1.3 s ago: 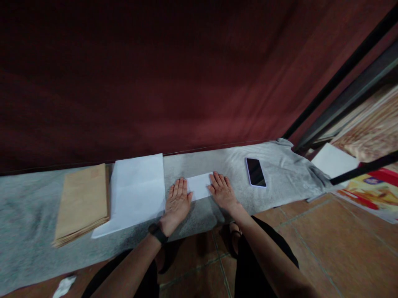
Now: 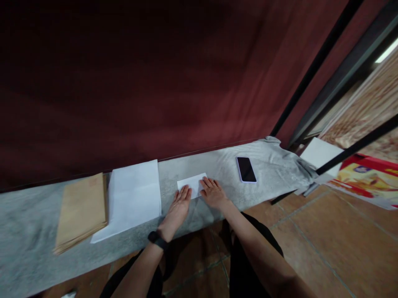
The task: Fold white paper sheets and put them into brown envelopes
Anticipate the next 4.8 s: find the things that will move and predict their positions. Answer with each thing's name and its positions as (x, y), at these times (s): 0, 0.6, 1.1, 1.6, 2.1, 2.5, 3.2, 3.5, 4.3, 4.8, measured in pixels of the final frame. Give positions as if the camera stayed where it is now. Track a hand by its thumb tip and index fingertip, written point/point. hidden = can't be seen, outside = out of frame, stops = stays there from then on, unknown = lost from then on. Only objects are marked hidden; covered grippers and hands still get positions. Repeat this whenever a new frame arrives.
folded white paper sheet: (193, 187) (193, 186) (195, 185) (195, 185) (195, 187) (195, 185) (196, 185) (196, 186) (195, 184) (196, 173)
left hand: (182, 203)/(191, 191) (182, 203)/(189, 193) (197, 198)/(198, 188) (198, 199)/(197, 187) (186, 198)/(182, 186) (198, 200)/(197, 188) (198, 201)/(198, 188) (186, 194)/(182, 182) (184, 188)/(178, 178) (191, 186)/(190, 181)
right hand: (202, 192)/(200, 182) (209, 185)/(209, 182) (211, 185)/(210, 185) (197, 188)/(195, 181) (199, 192)/(200, 180) (201, 192)/(201, 181) (198, 193)/(197, 183) (201, 192)/(201, 180) (194, 198)/(195, 181) (201, 174)/(196, 175)

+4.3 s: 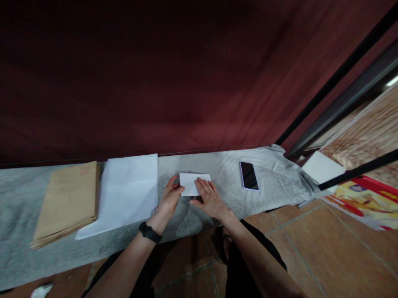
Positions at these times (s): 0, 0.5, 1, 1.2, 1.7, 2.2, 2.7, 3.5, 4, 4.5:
folded white paper sheet: (195, 185) (198, 173) (193, 185) stops
left hand: (184, 188)/(178, 176) (193, 187)/(191, 181) (179, 188)/(174, 170) (176, 189)/(179, 175) (194, 197)/(195, 184) (188, 197)/(183, 183) (192, 201)/(194, 186) (190, 200)/(191, 187) (182, 199)/(178, 186) (192, 197)/(194, 184)
right hand: (194, 200)/(196, 182) (204, 176)/(199, 176) (210, 188)/(208, 180) (211, 189)/(209, 182) (196, 194)/(196, 183) (203, 191)/(204, 180) (204, 192)/(205, 180) (196, 198)/(197, 185) (205, 195)/(206, 182) (197, 196)/(194, 185)

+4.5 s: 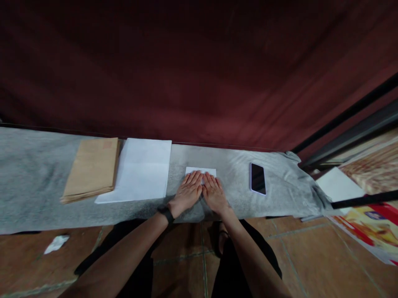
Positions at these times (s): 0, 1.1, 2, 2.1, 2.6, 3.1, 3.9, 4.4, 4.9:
left hand: (199, 187)/(202, 175) (189, 173)/(184, 163) (188, 175)/(188, 157) (187, 175)/(190, 158) (197, 182)/(201, 174) (202, 192)/(203, 179) (192, 190)/(192, 175) (191, 190)/(191, 176) (195, 193)/(196, 181)
right hand: (204, 188)/(203, 176) (197, 192)/(202, 177) (218, 180)/(219, 178) (218, 183)/(218, 181) (219, 187)/(218, 181) (200, 190)/(199, 177) (209, 187)/(211, 176) (213, 187)/(216, 176) (196, 192)/(196, 179)

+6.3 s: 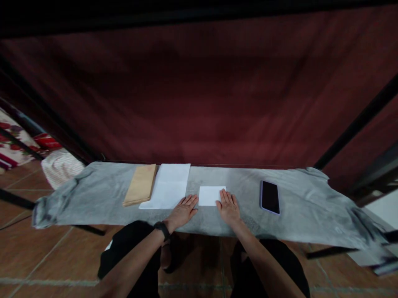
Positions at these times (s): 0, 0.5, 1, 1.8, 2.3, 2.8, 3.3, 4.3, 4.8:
folded white paper sheet: (212, 196) (218, 184) stops
brown envelope: (141, 184) (142, 182) (116, 183) (191, 188) (190, 192) (195, 192) (197, 193) (204, 208) (210, 205)
left hand: (197, 210)/(200, 201) (142, 195)/(131, 192) (122, 197)/(121, 197) (205, 199)/(203, 201) (203, 206)/(203, 181) (198, 205)/(201, 180) (201, 204)/(203, 181) (204, 219)/(215, 201) (199, 214)/(211, 197)
right hand: (219, 202)/(221, 192) (219, 203)/(220, 192) (220, 200)/(221, 191) (207, 191)/(208, 191) (209, 192)/(207, 189) (213, 194)/(211, 191) (220, 187)/(219, 188) unknown

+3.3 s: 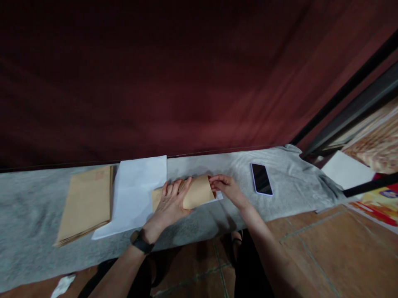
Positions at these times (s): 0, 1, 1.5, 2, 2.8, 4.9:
folded white paper sheet: (218, 196) (218, 196) (218, 196) (218, 196) (203, 192) (213, 177)
brown envelope: (183, 195) (192, 217) (198, 209) (182, 199) (172, 191) (192, 188)
left hand: (190, 207)/(190, 178) (199, 228)/(212, 203) (192, 224)/(206, 200) (176, 208)/(181, 183) (168, 205)/(166, 177) (188, 202)/(184, 175)

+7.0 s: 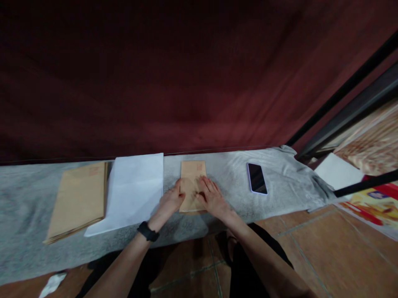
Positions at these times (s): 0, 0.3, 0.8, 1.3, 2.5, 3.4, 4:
right hand: (200, 195)/(200, 181) (196, 198)/(198, 185) (207, 190)/(199, 187) (209, 194)/(203, 190) (194, 230)/(193, 210) (194, 215)/(191, 200) (191, 178)/(189, 171)

